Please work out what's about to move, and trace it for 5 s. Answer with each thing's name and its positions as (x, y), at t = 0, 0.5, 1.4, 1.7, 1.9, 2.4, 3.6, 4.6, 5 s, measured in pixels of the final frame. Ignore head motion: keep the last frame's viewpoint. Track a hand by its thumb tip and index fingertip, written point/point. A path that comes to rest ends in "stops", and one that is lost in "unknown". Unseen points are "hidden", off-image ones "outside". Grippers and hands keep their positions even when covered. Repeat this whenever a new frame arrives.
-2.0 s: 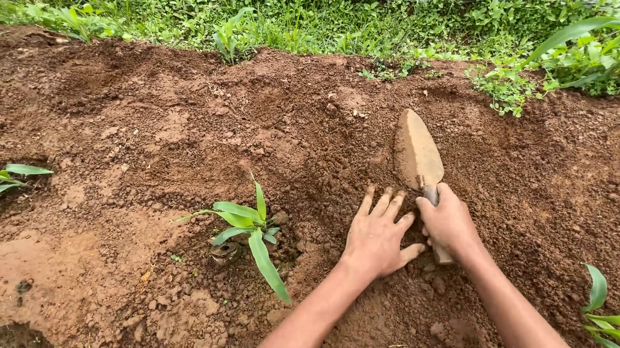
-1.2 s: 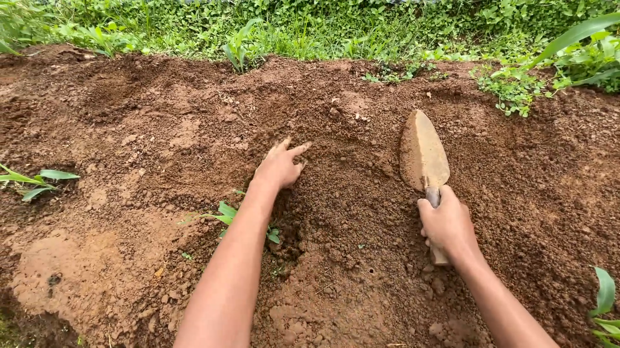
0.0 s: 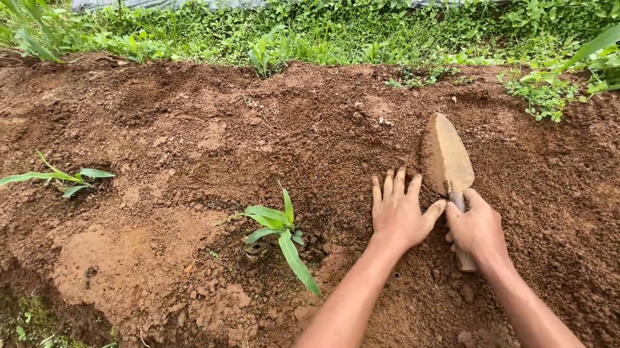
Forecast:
muddy hand trowel: (449, 168) (436, 137) (359, 170) (400, 161) (397, 161) (394, 160) stops
left hand: (441, 205)/(424, 177) (377, 183)/(359, 163) (359, 173)/(328, 153) (360, 175)/(329, 153) (351, 190)/(340, 175) (332, 258)/(331, 249) (437, 276)/(428, 242) (401, 272)/(378, 239) (369, 273)/(342, 240)
right hand: (448, 208)/(447, 206) (430, 182)/(438, 181) (374, 224)/(381, 218) (401, 201)/(412, 199) (400, 204)/(410, 202) (404, 204)/(418, 207) (405, 201)/(413, 208) stops

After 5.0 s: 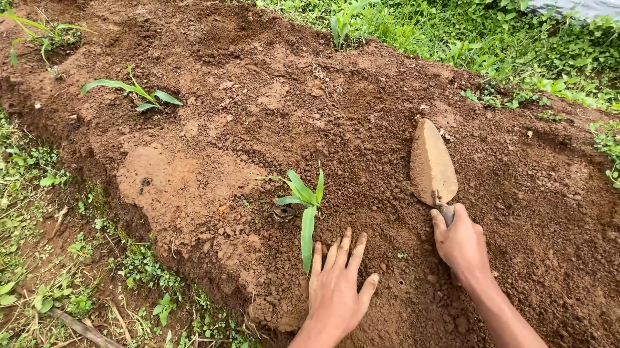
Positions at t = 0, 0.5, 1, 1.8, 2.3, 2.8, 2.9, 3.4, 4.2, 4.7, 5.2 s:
muddy hand trowel: (435, 176) (438, 174) (434, 164) (356, 126) (373, 112) (397, 105) (387, 110) (411, 143) stops
left hand: (377, 272)/(363, 234) (251, 200)/(254, 186) (292, 177)/(288, 152) (295, 176)/(288, 151) (291, 169)/(287, 147) (294, 170)/(288, 148) (295, 171)/(288, 147) (318, 140)/(314, 122) (297, 176)/(301, 169) (266, 202)/(277, 182) (305, 218)/(308, 210)
right hand: (436, 215)/(440, 229) (437, 213)/(441, 224) (431, 198)/(436, 210) (371, 157)/(378, 162) (371, 148)/(382, 136) (388, 128)/(406, 143) (382, 134)/(398, 149) (396, 164)/(405, 182) (403, 168)/(408, 189) stops

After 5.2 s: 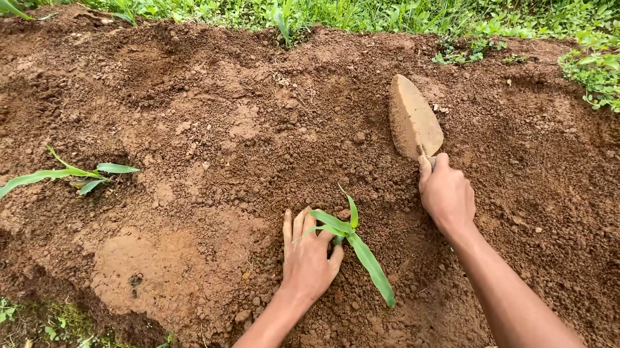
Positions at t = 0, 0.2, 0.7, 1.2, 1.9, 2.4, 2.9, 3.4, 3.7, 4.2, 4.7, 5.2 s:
muddy hand trowel: (417, 130) (418, 130) (418, 129) (419, 128) (424, 133) (415, 164) (369, 155) (395, 152) (392, 153) (387, 155) (393, 189) (419, 218)
left hand: (342, 248)/(340, 238) (332, 222)/(336, 210) (345, 248)/(345, 237) (341, 247)/(325, 223) (329, 238)/(307, 207) (339, 244)/(302, 203) (309, 242)/(292, 206) (330, 198)/(336, 189) (318, 237)/(317, 224) (313, 255)/(302, 231) (324, 275)/(297, 242) (407, 339)/(382, 288)
right hand: (424, 158)/(430, 178) (423, 158)/(431, 177) (420, 160)/(431, 178) (423, 158)/(431, 176) (431, 168)/(435, 181) (419, 211)/(420, 212) (383, 200)/(388, 197) (393, 202)/(401, 205) (395, 198)/(401, 206) (392, 199)/(400, 205) (410, 238)/(415, 240) (433, 288)/(433, 276)

